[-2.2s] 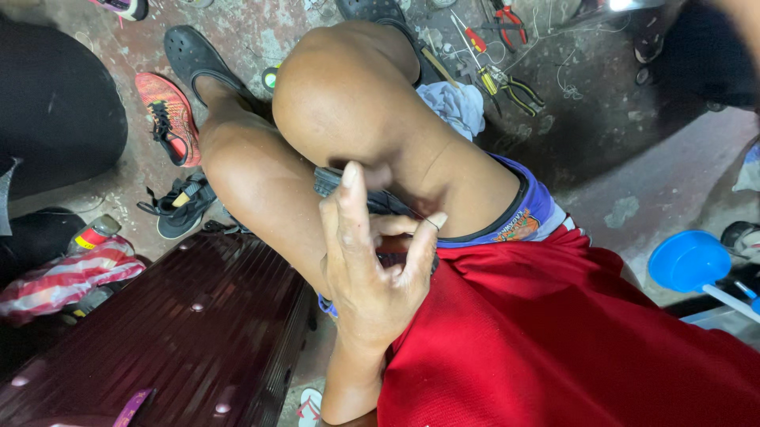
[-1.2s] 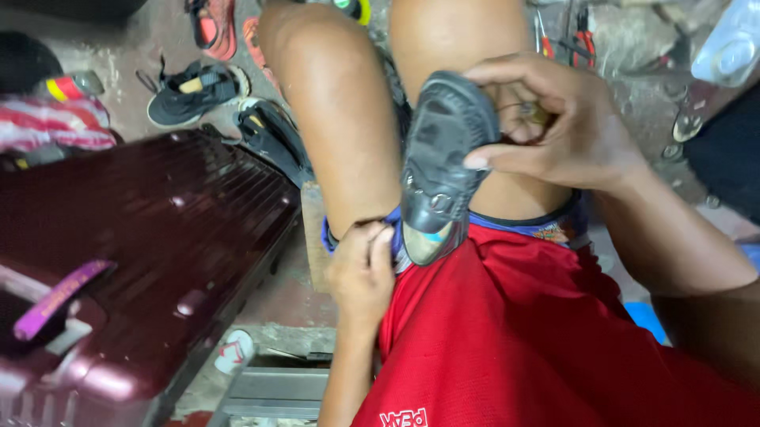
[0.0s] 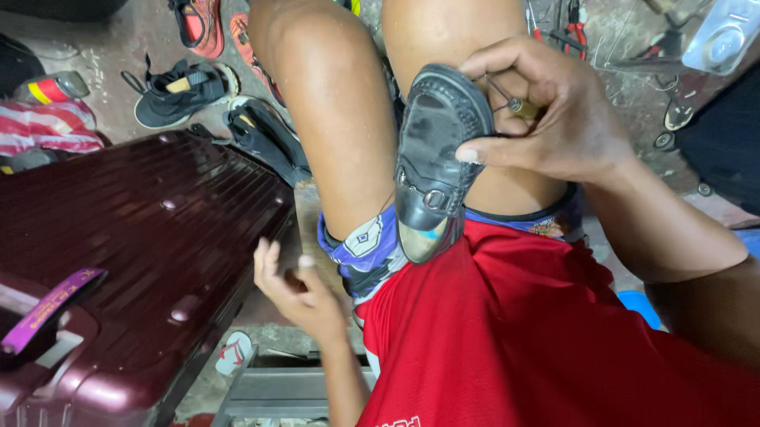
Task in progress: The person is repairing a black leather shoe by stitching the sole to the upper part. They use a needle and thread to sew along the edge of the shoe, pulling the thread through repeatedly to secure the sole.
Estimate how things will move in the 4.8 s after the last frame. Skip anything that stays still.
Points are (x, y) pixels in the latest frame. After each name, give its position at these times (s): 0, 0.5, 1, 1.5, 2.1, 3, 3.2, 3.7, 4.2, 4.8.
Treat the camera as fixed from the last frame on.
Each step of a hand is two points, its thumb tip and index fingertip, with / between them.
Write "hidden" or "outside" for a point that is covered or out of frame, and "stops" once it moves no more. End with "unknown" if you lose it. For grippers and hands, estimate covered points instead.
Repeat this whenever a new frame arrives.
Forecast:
black leather loafer: (435, 161) (424, 182) (410, 181) (410, 188) (412, 173) (374, 186) (380, 213) (392, 222) (398, 209) (431, 180)
wooden-handled stitching awl: (515, 106) (552, 133) (486, 118) (499, 100) (439, 123) (531, 41) (589, 38) (460, 175) (493, 162) (518, 113)
dark stitching thread: (480, 122) (475, 126) (421, 135) hidden hidden (442, 76) (485, 82) (498, 81) stops
left hand: (313, 255)/(291, 246) (397, 221)/(393, 227) (374, 232)/(364, 251) (400, 231)/(408, 229) (413, 239)/(405, 241) (379, 211)/(385, 170) (351, 229)/(372, 177) (358, 283)/(393, 204) (388, 297)/(410, 216) (466, 277)/(459, 182)
right hand: (465, 153)/(463, 78) (509, 185)/(499, 62) (461, 148)/(465, 125) (452, 133)/(472, 131) (396, 135)/(422, 124) (492, 38)/(483, 48) (565, 37)/(545, 38) (464, 184)/(428, 168) (519, 173)/(462, 151) (522, 127)/(488, 123)

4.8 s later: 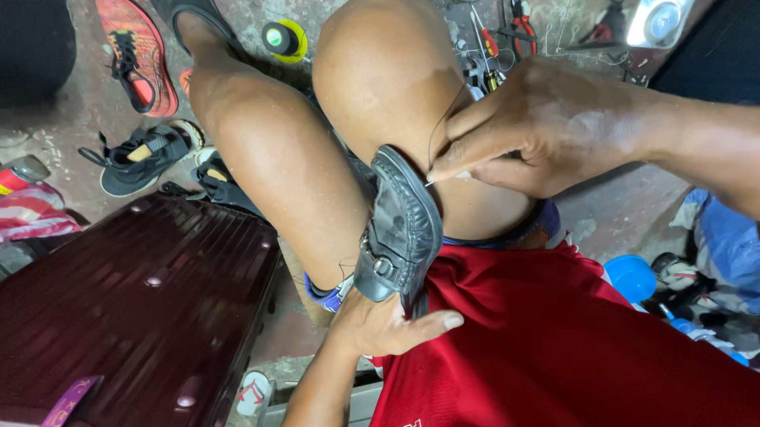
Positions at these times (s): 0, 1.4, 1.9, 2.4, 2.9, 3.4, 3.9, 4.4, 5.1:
black leather loafer: (399, 231) (403, 235) (410, 245) (419, 247) (432, 189) (430, 193) (430, 189) (432, 196) (422, 181)
wooden-handled stitching awl: (469, 164) (503, 168) (524, 177) (508, 194) (552, 161) (549, 172) (542, 160) (534, 174) (516, 160)
dark stitching thread: (441, 121) (302, 286) (331, 291) (351, 267) (345, 248) (330, 262) (323, 265) (328, 269) (326, 261)
left hand: (454, 322)/(428, 227) (283, 306)/(251, 285) (344, 344)/(336, 342) (381, 304)/(388, 299) (405, 250)/(412, 246) (426, 228)/(432, 211) (429, 235)/(435, 221) (433, 241)/(436, 227) (422, 228)/(423, 217)
right hand: (475, 177)/(441, 179) (486, 186)/(476, 174) (509, 195)/(486, 181) (508, 199)/(482, 200) (547, 167)/(526, 161) (582, 175)/(533, 167) (558, 165)/(543, 155) (529, 180)/(526, 169) (514, 166)/(513, 161)

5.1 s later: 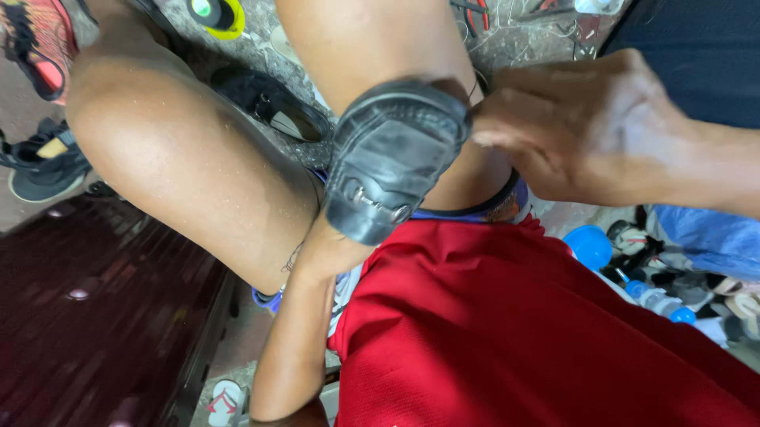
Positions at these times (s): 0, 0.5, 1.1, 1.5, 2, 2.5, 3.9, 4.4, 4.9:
black leather loafer: (394, 160) (371, 170) (379, 171) (375, 177) (523, 147) (523, 147) (523, 147) (523, 147) (423, 170)
wooden-handled stitching awl: (499, 128) (484, 112) (496, 94) (502, 104) (524, 100) (523, 107) (477, 155) (550, 123) (503, 100)
dark stitching thread: (293, 256) (287, 254) (444, 122) (451, 128) (472, 130) (501, 139) (477, 137) (386, 237) (446, 97)
left hand: (397, 212)/(397, 200) (370, 213)/(371, 205) (350, 227)/(355, 220) (342, 221)/(344, 206) (339, 233)/(328, 206) (488, 143)/(512, 114) (458, 152)/(454, 137) (362, 214)/(293, 180) (308, 285)/(313, 286)
right hand: (497, 135)/(496, 129) (464, 147)/(510, 104) (468, 144)/(551, 69) (495, 140)/(567, 65) (496, 162)/(552, 95) (501, 172)/(547, 101) (499, 158)/(492, 142) (521, 174)/(515, 76) (443, 163)/(438, 84)

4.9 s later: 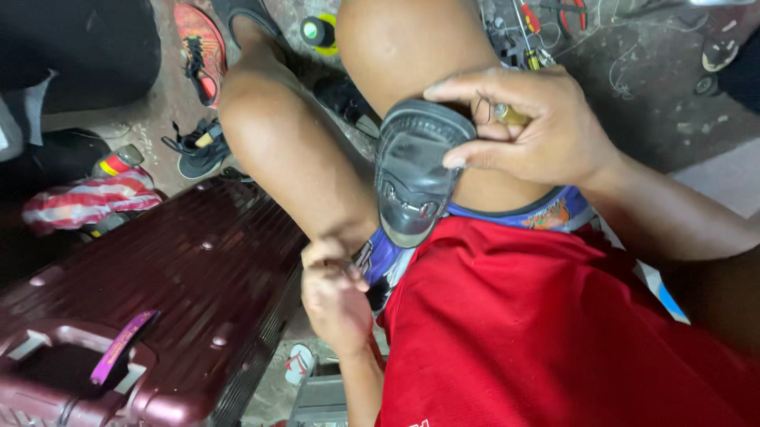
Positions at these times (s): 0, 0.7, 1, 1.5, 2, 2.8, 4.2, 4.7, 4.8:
wooden-handled stitching awl: (502, 111) (487, 106) (482, 111) (520, 130) (493, 141) (483, 140) (522, 132) (559, 150) (569, 147)
dark stitching thread: (479, 109) (369, 268) (394, 235) (478, 126) (469, 128) (462, 130) (499, 118) (498, 158) (502, 156)
left hand: (346, 266)/(350, 267) (328, 288)/(320, 298) (364, 239)/(322, 209) (377, 214)/(333, 179) (453, 171)/(357, 117) (452, 162)/(378, 103) (464, 119)/(464, 114) (443, 176)/(441, 102) (445, 178)/(441, 97)
right hand: (450, 167)/(439, 101) (430, 161)/(427, 90) (451, 178)/(429, 89) (501, 177)/(466, 72) (496, 138)/(468, 100) (490, 138)/(461, 95) (501, 168)/(477, 89) (523, 170)/(516, 165) (536, 166)/(528, 165)

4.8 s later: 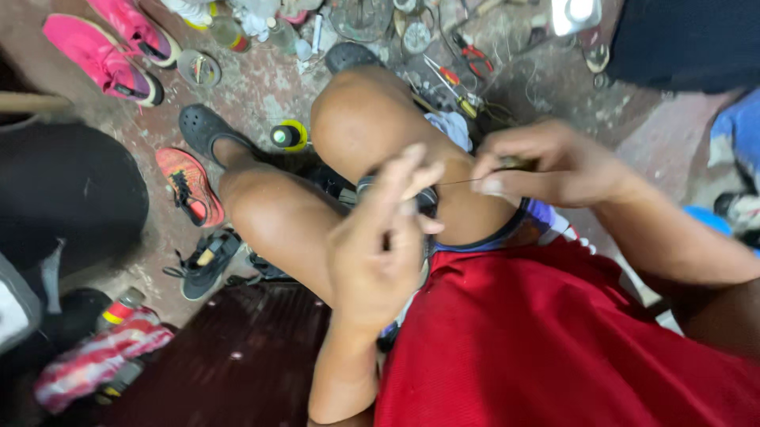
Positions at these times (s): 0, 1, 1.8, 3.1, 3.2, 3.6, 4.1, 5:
black leather loafer: (407, 219) (407, 219) (389, 213) (380, 227) (380, 225) (386, 230) (376, 242) (384, 249)
wooden-handled stitching awl: (506, 163) hidden (427, 146) (405, 165) (404, 165) (417, 177) (411, 164) (383, 145)
dark stitching thread: (455, 183) (438, 201) (381, 282) (382, 319) (371, 320) (375, 277) (386, 170) hidden
left hand: (414, 211)/(391, 151) (444, 196)/(363, 137) (388, 282)/(370, 274) (360, 338)/(370, 344) (342, 341)/(345, 349) (392, 280)/(389, 281) (389, 267)/(398, 272) (390, 276)/(395, 269)
right hand: (486, 183)/(480, 185) (520, 62)/(502, 21) (414, 196)/(378, 153) (394, 206)/(365, 172) (398, 206)/(368, 170) (404, 215)/(363, 151) (405, 225)/(346, 142) (379, 137)/(387, 159)

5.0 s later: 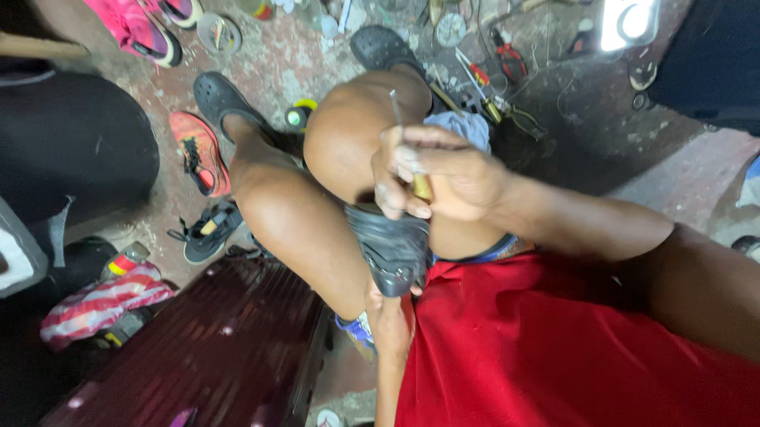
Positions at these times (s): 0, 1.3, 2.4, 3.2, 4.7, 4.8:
black leather loafer: (392, 247) (365, 262) (366, 264) (403, 241) (410, 220) (402, 226)
wooden-handled stitching awl: (411, 160) (455, 145) (414, 253) (468, 202) (519, 185) (513, 184)
dark stitching thread: hidden (430, 185) (430, 185) (430, 185) (325, 291) (327, 305)
left hand: (397, 278)/(402, 270) (393, 300)/(293, 202) (413, 294)/(323, 205) (438, 241)/(379, 166) (385, 274)/(393, 229) (378, 281)/(388, 226)
right hand: (408, 153)/(414, 175) (447, 144)/(422, 133) (439, 265)/(394, 257) (507, 217)/(449, 209) (510, 196)/(491, 189) (512, 193)/(493, 187)

